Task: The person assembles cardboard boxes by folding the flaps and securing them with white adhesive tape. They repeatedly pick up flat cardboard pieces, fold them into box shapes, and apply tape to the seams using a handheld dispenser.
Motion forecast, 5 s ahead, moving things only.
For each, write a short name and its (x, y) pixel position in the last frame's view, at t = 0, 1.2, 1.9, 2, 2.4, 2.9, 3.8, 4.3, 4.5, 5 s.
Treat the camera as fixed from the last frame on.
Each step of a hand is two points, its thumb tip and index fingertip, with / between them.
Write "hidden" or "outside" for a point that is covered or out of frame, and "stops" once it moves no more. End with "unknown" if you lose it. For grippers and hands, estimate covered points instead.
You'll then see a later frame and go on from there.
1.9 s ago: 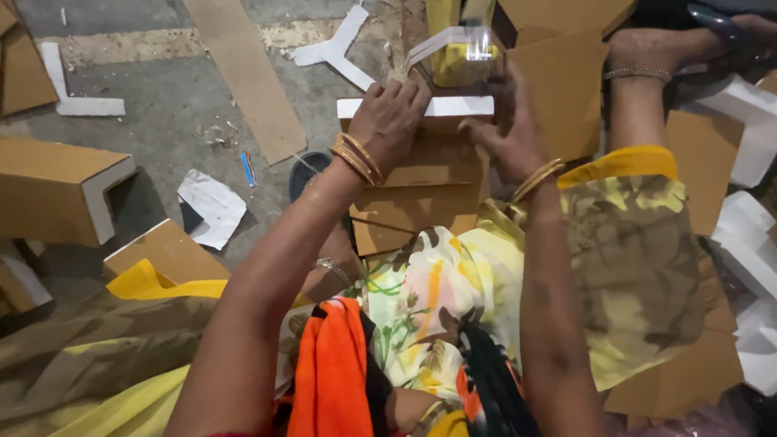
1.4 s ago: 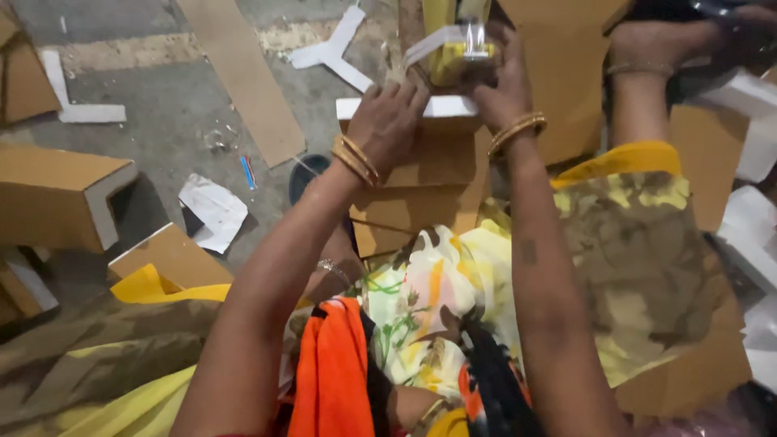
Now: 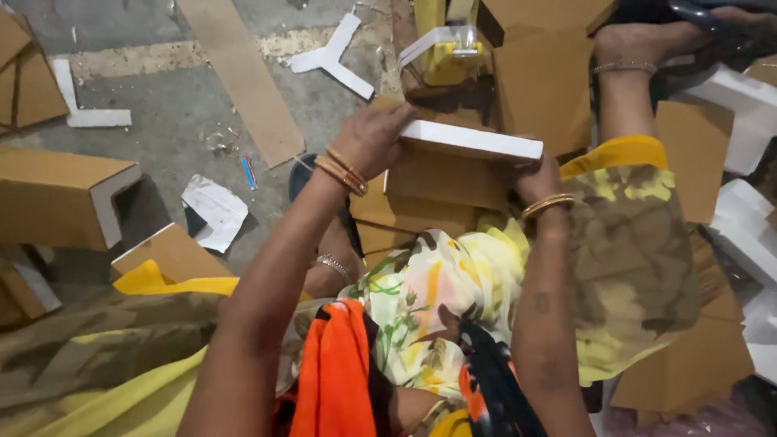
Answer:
cardboard-covered foam corner piece: (459, 164) (490, 135) (482, 137) (484, 136) (482, 139) (477, 184) (484, 186) (646, 114) (617, 66) hidden
left hand: (394, 139)/(409, 114) (429, 119)/(438, 89) (424, 131)/(433, 92) (423, 132)/(432, 91) (409, 117)/(431, 78) (424, 162)/(430, 139) (425, 169)/(434, 135) (424, 152)/(421, 123) (429, 183)/(429, 143) (409, 173)/(414, 137)
right hand: (514, 162)/(514, 144) (442, 141)/(441, 131) (471, 104)/(492, 71) (460, 87)/(490, 31) (442, 77)/(472, 9) (454, 133)/(456, 95) (470, 109)/(475, 81) (625, 153)/(651, 133) (577, 152)/(592, 133) (454, 162)/(466, 121)

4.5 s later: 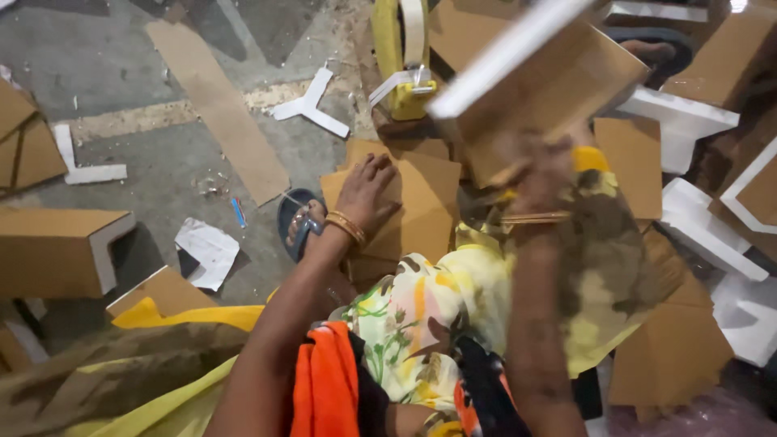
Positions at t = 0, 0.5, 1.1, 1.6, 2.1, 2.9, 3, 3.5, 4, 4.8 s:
left hand: (396, 202)/(392, 167) (377, 195)/(378, 162) (353, 196)/(344, 143) (369, 171)/(374, 134) (380, 186)/(384, 143) (379, 177)/(385, 141) (379, 174)/(385, 142) (380, 183)/(381, 142) (380, 169)/(378, 139) (366, 170)/(369, 138)
right hand: (516, 160)/(526, 144) (410, 176)/(416, 141) (464, 175)/(492, 131) (471, 173)/(492, 133) (482, 156)/(522, 117) (510, 133)/(519, 119) (523, 133)/(531, 119) (489, 146)/(526, 109) (497, 143)/(539, 113) (508, 135)/(521, 116)

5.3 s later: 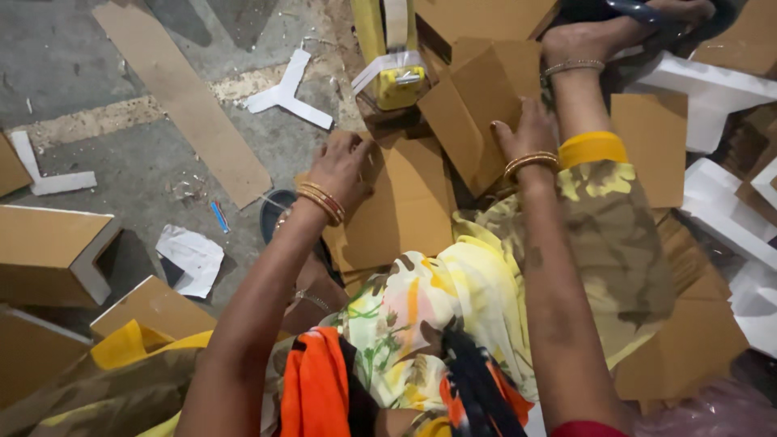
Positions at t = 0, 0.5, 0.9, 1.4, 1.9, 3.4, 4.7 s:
white L-shaped foam piece: hidden hidden hidden (634, 79) (415, 171) (405, 201) (405, 191)
brown creased cardboard sheet: (391, 204) (388, 228) (399, 258) (394, 230) (400, 224) (408, 244) (409, 241)
brown creased cardboard sheet: (476, 119) (496, 152) (496, 152) (496, 152) (496, 152) (496, 152) (484, 151)
left hand: (370, 192)/(369, 141) (375, 219)/(367, 165) (387, 255)/(378, 202) (380, 214)/(376, 168) (359, 170)/(369, 153) (395, 202)/(402, 178) (410, 189)/(403, 161)
right hand: (496, 121)/(524, 93) outside (611, 8)/outside (565, 134)/(625, 110) (445, 250)/(456, 191) (436, 234)/(436, 211) (500, 189)/(506, 151)

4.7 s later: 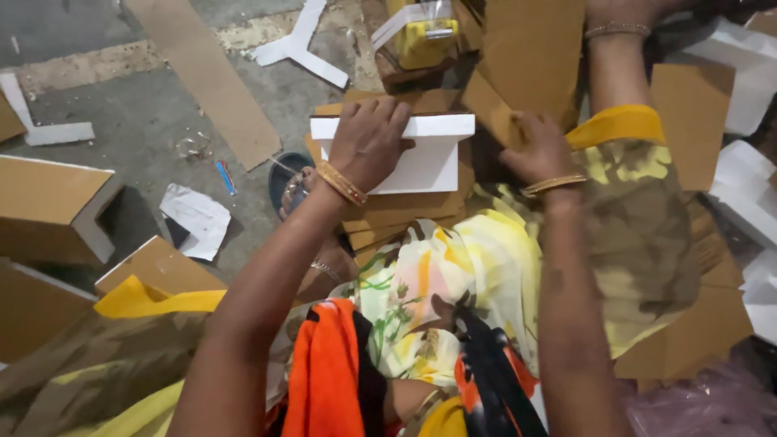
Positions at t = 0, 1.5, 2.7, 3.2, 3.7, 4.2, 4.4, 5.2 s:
white L-shaped foam piece: (407, 146) (396, 125) (395, 126) (398, 124) (410, 125) (408, 124) (398, 122) (395, 114)
brown creased cardboard sheet: (407, 200) (409, 107) (394, 111) (395, 108) (408, 111) (406, 107) (403, 105) (401, 99)
brown creased cardboard sheet: (495, 109) (390, 168) (379, 171) (384, 166) (395, 167) (392, 170) (393, 165) (397, 159)
left hand: (412, 145)/(406, 111) (379, 133)/(391, 106) (334, 152)/(329, 109) (330, 148)/(332, 113) (342, 151)/(336, 107) (341, 142)/(344, 107) (378, 127)/(378, 101) (383, 120)/(386, 97)
right hand: (508, 153)/(518, 112) (401, 188)/(407, 162) (418, 147)/(459, 107) (428, 142)/(462, 109) (429, 143)/(460, 117) (428, 142)/(464, 114) (419, 136)/(456, 107) (484, 34)/(479, 27)

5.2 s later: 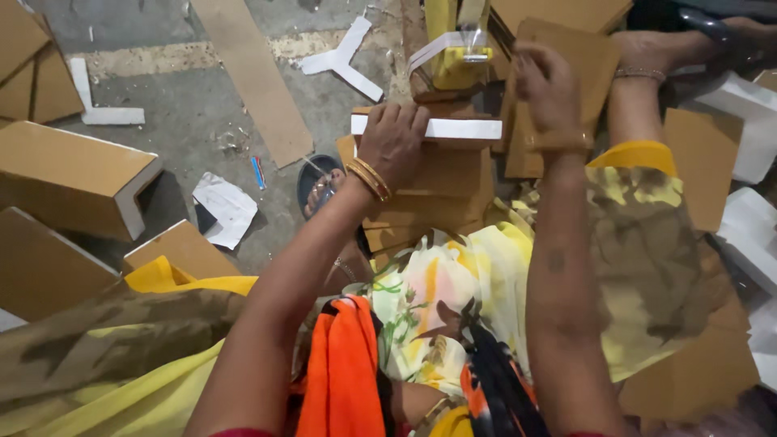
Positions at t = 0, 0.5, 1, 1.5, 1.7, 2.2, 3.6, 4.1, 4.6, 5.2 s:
white L-shaped foam piece: (427, 129) (424, 127) (422, 124) (424, 131) (422, 128) (439, 163) (481, 145) (498, 130) (500, 114) (503, 120)
brown creased cardboard sheet: (435, 115) (428, 112) (428, 111) (430, 117) (428, 113) (448, 151) (481, 129) hidden hidden hidden
brown creased cardboard sheet: (431, 168) (426, 162) (426, 164) (427, 163) (426, 163) (428, 205) (466, 182) (479, 170) (489, 155) (473, 160)
left hand: (415, 133)/(421, 112) (412, 129)/(417, 112) (411, 130)/(417, 113) (413, 132)/(419, 114) (411, 132)/(418, 112) (426, 163)/(437, 140) (401, 146)/(423, 124) (430, 129)/(441, 107) (458, 122)/(444, 98) (427, 131)/(442, 88)
right hand: (516, 63)/(511, 56) (473, 141)/(476, 141) (482, 145)/(499, 125) (498, 111)/(510, 69) (469, 94)/(490, 40) (482, 157)/(475, 126) (505, 50)/(501, 57) (451, 151)/(451, 144) (447, 142)/(444, 136) (465, 88)/(491, 35)

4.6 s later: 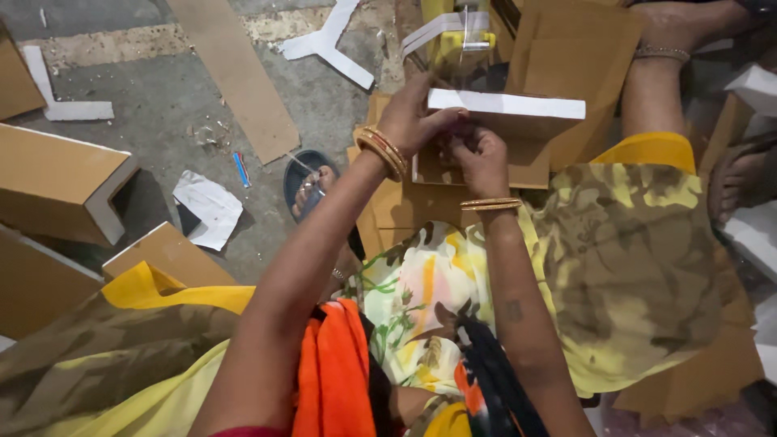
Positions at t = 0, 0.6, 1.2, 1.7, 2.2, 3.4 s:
white L-shaped foam piece: (504, 106) (506, 112) (502, 162) (498, 169) (497, 164) (432, 112)
brown creased cardboard sheet: (492, 148) (475, 153) (475, 195) (476, 209) (471, 201) (434, 152)
left hand: (460, 114)/(446, 88) (427, 123)/(443, 77) (432, 165)/(446, 140) (458, 182)/(462, 144) (428, 168)/(437, 136) (414, 117)/(426, 92)
right hand: (448, 135)/(445, 128) (467, 78)/(497, 21) (464, 135)/(480, 83) (465, 137)/(466, 91) (459, 150)/(469, 105) (475, 199)/(485, 195)

